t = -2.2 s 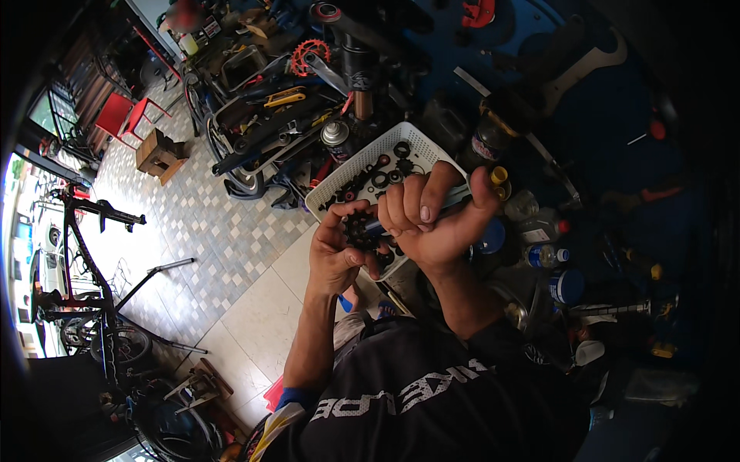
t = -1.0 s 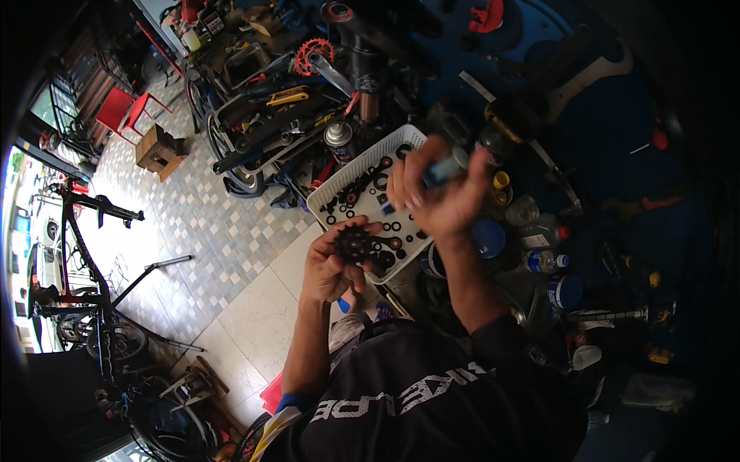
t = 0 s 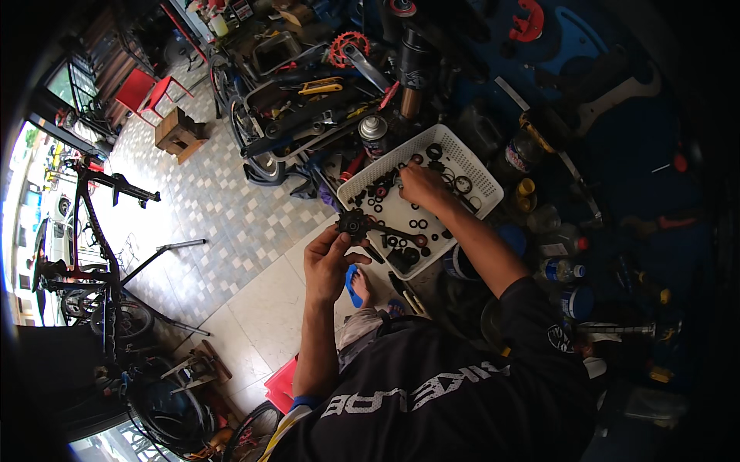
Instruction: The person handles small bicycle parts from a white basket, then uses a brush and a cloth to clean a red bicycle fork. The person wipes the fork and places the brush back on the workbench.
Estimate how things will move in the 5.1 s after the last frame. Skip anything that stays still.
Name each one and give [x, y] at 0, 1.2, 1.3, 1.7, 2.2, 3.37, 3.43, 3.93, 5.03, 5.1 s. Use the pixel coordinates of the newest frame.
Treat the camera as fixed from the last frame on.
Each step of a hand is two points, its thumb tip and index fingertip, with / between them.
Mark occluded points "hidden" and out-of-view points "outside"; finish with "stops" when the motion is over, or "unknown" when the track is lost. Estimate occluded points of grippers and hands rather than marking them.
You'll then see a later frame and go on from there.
black toothed jockey wheel: [353, 224] [348, 224] [351, 224] [343, 230] [348, 220] [362, 217] [366, 218] [353, 212] [341, 246] [341, 245]
blue grease syringe with pale green plunger: hidden [376, 219] [380, 215] [366, 224] [369, 209] [399, 202] [404, 203] [421, 190] hidden hidden
left hand: [345, 234]/[355, 222] [353, 236]/[354, 223] [352, 237]/[354, 225] [346, 237]/[349, 227] [348, 235]/[346, 216] [353, 223]/[357, 207] [354, 217]/[365, 204] [345, 212]/[344, 203] [336, 250]/[331, 241] [335, 251]/[330, 241]
right hand: [406, 189]/[408, 181] [365, 225]/[371, 214] [364, 222]/[369, 208] [356, 236]/[365, 218] [348, 228]/[348, 223] [383, 220]/[376, 205] [389, 219]/[382, 205] [428, 199]/[417, 183] [420, 195]/[420, 180] [421, 194]/[420, 181]

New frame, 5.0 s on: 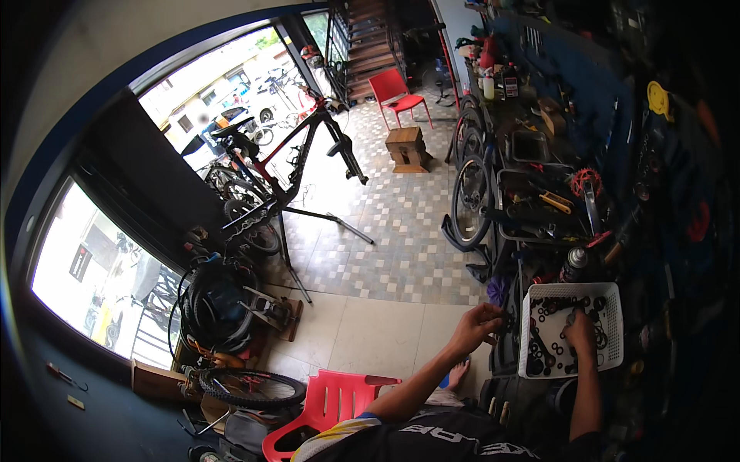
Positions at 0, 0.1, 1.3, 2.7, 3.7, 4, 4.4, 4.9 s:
black toothed jockey wheel: [504, 320] [505, 319] [526, 353] [505, 358] [536, 347] [548, 319] [552, 320] [559, 322]
blue grease syringe with pale green plunger: hidden hidden [561, 364] [528, 385] [555, 419] [577, 425] [586, 423] [584, 422]
left hand: [500, 320]/[500, 312] [500, 320]/[499, 312] [516, 355]/[520, 336] [501, 363]/[502, 358] [534, 350]/[536, 346] [548, 316]/[549, 310] [589, 319]/[589, 308] [586, 298]/[584, 297]
right hand: [568, 327]/[574, 317] [569, 327]/[575, 317] [540, 364]/[546, 348] [507, 384]/[523, 354] [527, 439]/[548, 394] [552, 433]/[577, 398] [565, 424]/[589, 398] [566, 418]/[586, 397]

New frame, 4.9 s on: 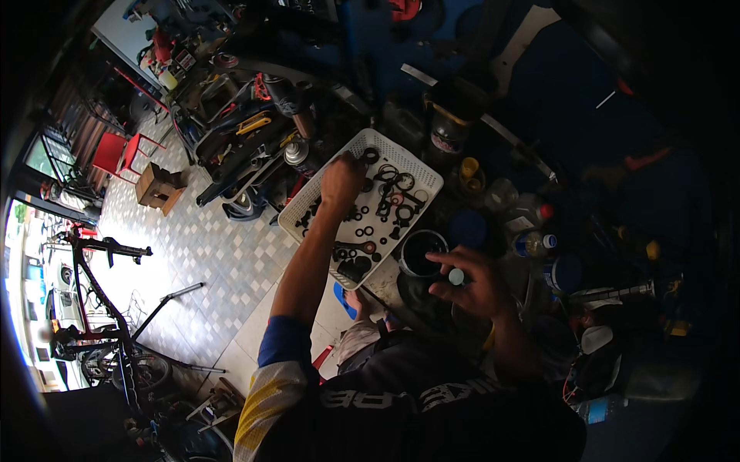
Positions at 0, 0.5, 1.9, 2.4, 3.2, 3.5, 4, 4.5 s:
black toothed jockey wheel: hidden [319, 256] [301, 297] [310, 313] [321, 318] [317, 314] [313, 304] [317, 282]
blue grease syringe with pale green plunger: [457, 277] [437, 237] [333, 189] [352, 315] [344, 320] [339, 331] [365, 222] hidden
left hand: [354, 168]/[352, 169] [308, 264]/[309, 263] [296, 312]/[288, 279] [308, 333]/[297, 294] [311, 335]/[308, 294] [309, 332]/[306, 292] [303, 321]/[301, 284] [303, 292]/[303, 287]
right hand: [430, 293]/[430, 257] [482, 212]/[415, 233] [315, 203]/[321, 205] [424, 246]/[371, 314] [392, 264]/[355, 324] [388, 275]/[353, 331] [365, 207]/[315, 198] [401, 184]/[401, 179]

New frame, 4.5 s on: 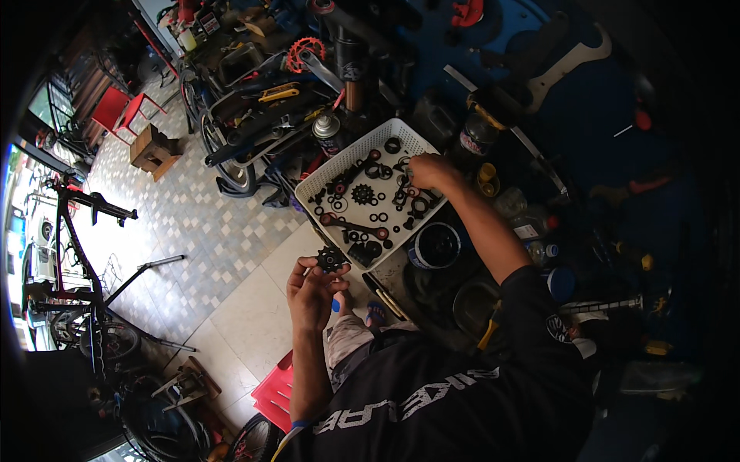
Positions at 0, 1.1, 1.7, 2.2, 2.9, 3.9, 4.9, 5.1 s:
black toothed jockey wheel: [331, 259] [334, 258] [328, 259] [346, 258] [351, 259] [376, 277] [305, 261] [298, 266]
blue grease syringe with pale green plunger: hidden hidden [397, 178] [380, 270] [386, 286] [394, 284] [389, 180] [364, 225]
left hand: [315, 268]/[315, 263] [317, 265]/[320, 261] [312, 265]/[317, 261] [330, 262]/[337, 255] [348, 272]/[345, 259] [374, 285]/[370, 276] [307, 257]/[314, 260] [295, 261]/[302, 263]
right hand: [418, 178]/[418, 174] [418, 183]/[418, 180] [399, 188]/[400, 179] [375, 266]/[361, 255] [381, 281]/[361, 267] [385, 288]/[389, 271] [389, 191]/[383, 178] [371, 229]/[371, 219]

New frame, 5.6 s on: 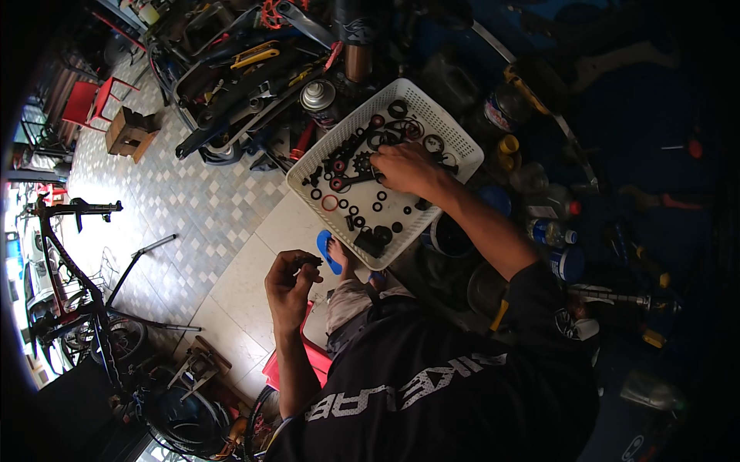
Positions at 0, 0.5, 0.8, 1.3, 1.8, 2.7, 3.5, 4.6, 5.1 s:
black toothed jockey wheel: [308, 260] [312, 252] [316, 253] [313, 252] [318, 254] [335, 272] [357, 293] [370, 311] [359, 307]
blue grease syringe with pale green plunger: [379, 176] [370, 182] hidden hidden hidden hidden [397, 286] [404, 295] [387, 306]
dark link arm with red bearing ends: [365, 178] [369, 215] stops
dark link arm with red bearing ends: [358, 141] [358, 141] [356, 146] hidden hidden hidden [387, 151] stops
left hand: [310, 263]/[308, 257] [312, 257]/[308, 242] [316, 256]/[311, 243] [313, 254]/[310, 242] [316, 258]/[311, 241] [329, 280]/[326, 273] [350, 297]/[341, 275] [368, 320]/[361, 301] [361, 310]/[353, 301]
right hand: [386, 173]/[380, 167] [374, 187]/[363, 172] [372, 166]/[346, 156] [384, 160]/[369, 143] [376, 134]/[380, 126] [378, 162]/[377, 152] [375, 287]/[375, 283] [386, 313]/[387, 295] [374, 316]/[380, 295]

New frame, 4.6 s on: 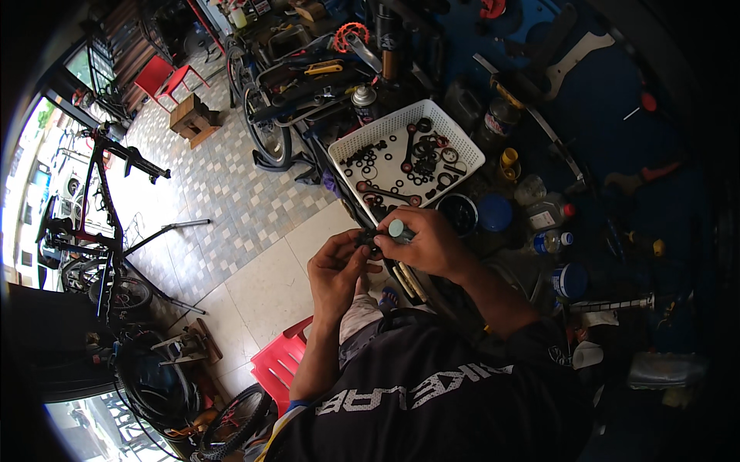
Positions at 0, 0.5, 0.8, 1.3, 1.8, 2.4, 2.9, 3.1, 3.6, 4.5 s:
black toothed jockey wheel: [369, 240] [360, 238] [369, 236] [372, 251] [386, 244] [389, 244] [381, 245] [381, 244] [387, 255] [371, 252]
blue grease syringe with pale green plunger: [399, 230] [383, 241] [404, 220] [403, 253] [415, 246] [421, 240] [408, 261] [404, 270] [421, 262] [403, 280]
left hand: [365, 248]/[363, 233] [361, 243]/[357, 235] [354, 240]/[361, 234] [372, 257]/[364, 253] [377, 245]/[388, 249] [373, 251]/[385, 246] [379, 252]/[381, 243] [376, 248]/[382, 242] [387, 262]/[386, 248] [369, 271]/[376, 260]
right hand: [381, 243]/[386, 228] [371, 247]/[380, 231] [381, 232]/[385, 226] [386, 255]/[389, 249] [398, 246]/[403, 245] [402, 243]/[408, 245] [391, 257]/[401, 252] [390, 261]/[399, 253] [397, 264]/[402, 248] [385, 321]/[373, 250]

